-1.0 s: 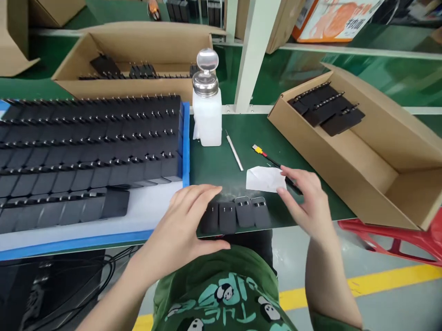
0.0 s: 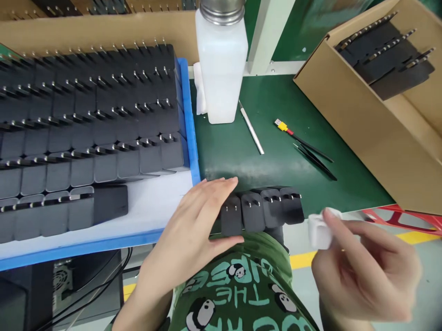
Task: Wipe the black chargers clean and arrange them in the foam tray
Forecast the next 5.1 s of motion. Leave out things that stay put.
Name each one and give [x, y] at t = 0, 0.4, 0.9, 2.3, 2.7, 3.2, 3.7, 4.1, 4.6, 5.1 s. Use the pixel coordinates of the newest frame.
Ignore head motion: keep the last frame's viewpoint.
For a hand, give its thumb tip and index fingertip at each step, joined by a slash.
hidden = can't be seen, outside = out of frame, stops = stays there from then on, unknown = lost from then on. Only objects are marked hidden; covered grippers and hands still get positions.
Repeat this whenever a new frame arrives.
white wiping cloth: [263, 207] [248, 228] [260, 233] [366, 239] [311, 217] [305, 215] [303, 205] [278, 213] [279, 225] [296, 208]
left hand: [241, 233]/[240, 183] [228, 217]/[237, 176] [235, 220]/[239, 178] [244, 231]/[237, 178] [253, 229]/[248, 194] [258, 229]/[253, 189] [269, 225]/[263, 187] [263, 218]/[264, 193] [265, 219]/[259, 193] [255, 236]/[242, 177]

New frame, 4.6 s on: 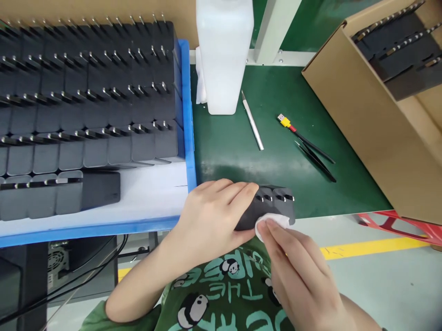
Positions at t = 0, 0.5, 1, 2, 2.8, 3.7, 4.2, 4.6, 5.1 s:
white wiping cloth: [272, 223] [291, 207] [307, 194] [298, 188] hidden hidden [276, 219] [258, 215] [237, 219]
left hand: [258, 216]/[255, 190] [246, 233]/[237, 172] [243, 225]/[239, 179] [249, 226]/[250, 193] [250, 233]/[250, 197] [251, 230]/[251, 196] [253, 223]/[252, 192] [249, 217]/[251, 189] [242, 213]/[248, 188]

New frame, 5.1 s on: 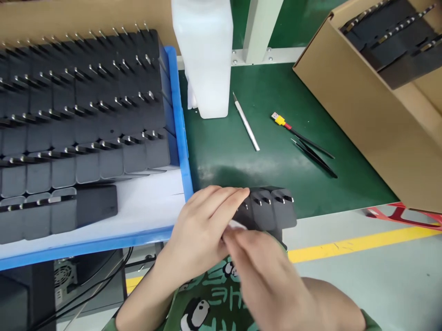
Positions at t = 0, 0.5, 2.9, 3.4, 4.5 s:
white wiping cloth: [236, 226] hidden [257, 191] [252, 186] [309, 222]
left hand: [241, 219]/[246, 193] [234, 245]/[237, 215] [273, 246]/[285, 230] [273, 245]/[286, 230] [250, 232]/[250, 176]

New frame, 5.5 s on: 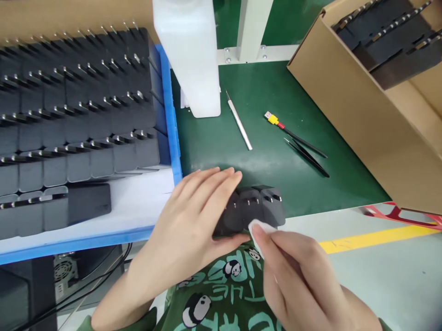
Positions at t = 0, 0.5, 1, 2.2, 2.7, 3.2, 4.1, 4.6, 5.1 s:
white wiping cloth: [260, 232] [287, 234] [317, 237] [274, 232] [190, 223] [225, 239] [218, 189] [221, 185] [221, 185]
bunch of three black chargers: [233, 212] [226, 214] [234, 213] hidden [150, 323] [163, 321] hidden hidden outside
left hand: [242, 225]/[237, 178] [245, 236]/[232, 182] [259, 221]/[239, 190] [44, 299]/[179, 243] [80, 246]/[191, 223] [112, 251]/[194, 212] unknown

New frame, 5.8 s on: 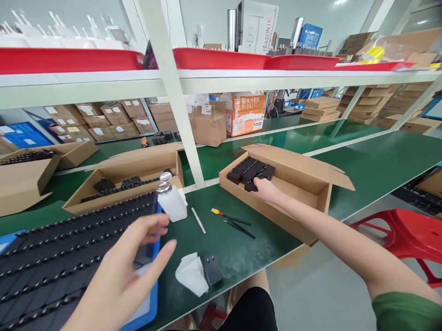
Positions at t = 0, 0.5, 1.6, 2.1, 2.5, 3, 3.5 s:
white wiping cloth: [191, 274] [191, 274] hidden [221, 247] [223, 252] stops
bunch of three black chargers: [254, 185] hidden [224, 198] stops
single black charger: [212, 269] [212, 269] [152, 293] [171, 296] [173, 295] [163, 297] [168, 305]
left hand: [174, 242]/[168, 222] [213, 298]/[205, 258] [124, 292]/[167, 272] outside/[167, 271] outside/[159, 264] outside/[157, 274] outside/[155, 277]
right hand: [250, 190]/[253, 185] [234, 191]/[238, 185] unknown

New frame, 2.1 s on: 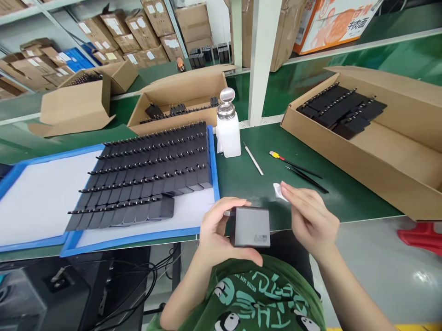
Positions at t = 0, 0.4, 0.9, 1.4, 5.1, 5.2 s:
left hand: [265, 274]/[243, 203] [278, 274]/[240, 196] [243, 282]/[235, 204] [263, 291]/[237, 207] [168, 216]/[159, 197] [170, 219]/[160, 198]
right hand: [290, 207]/[279, 195] [255, 245]/[257, 201] [264, 250]/[266, 226] [265, 250]/[272, 252] unknown

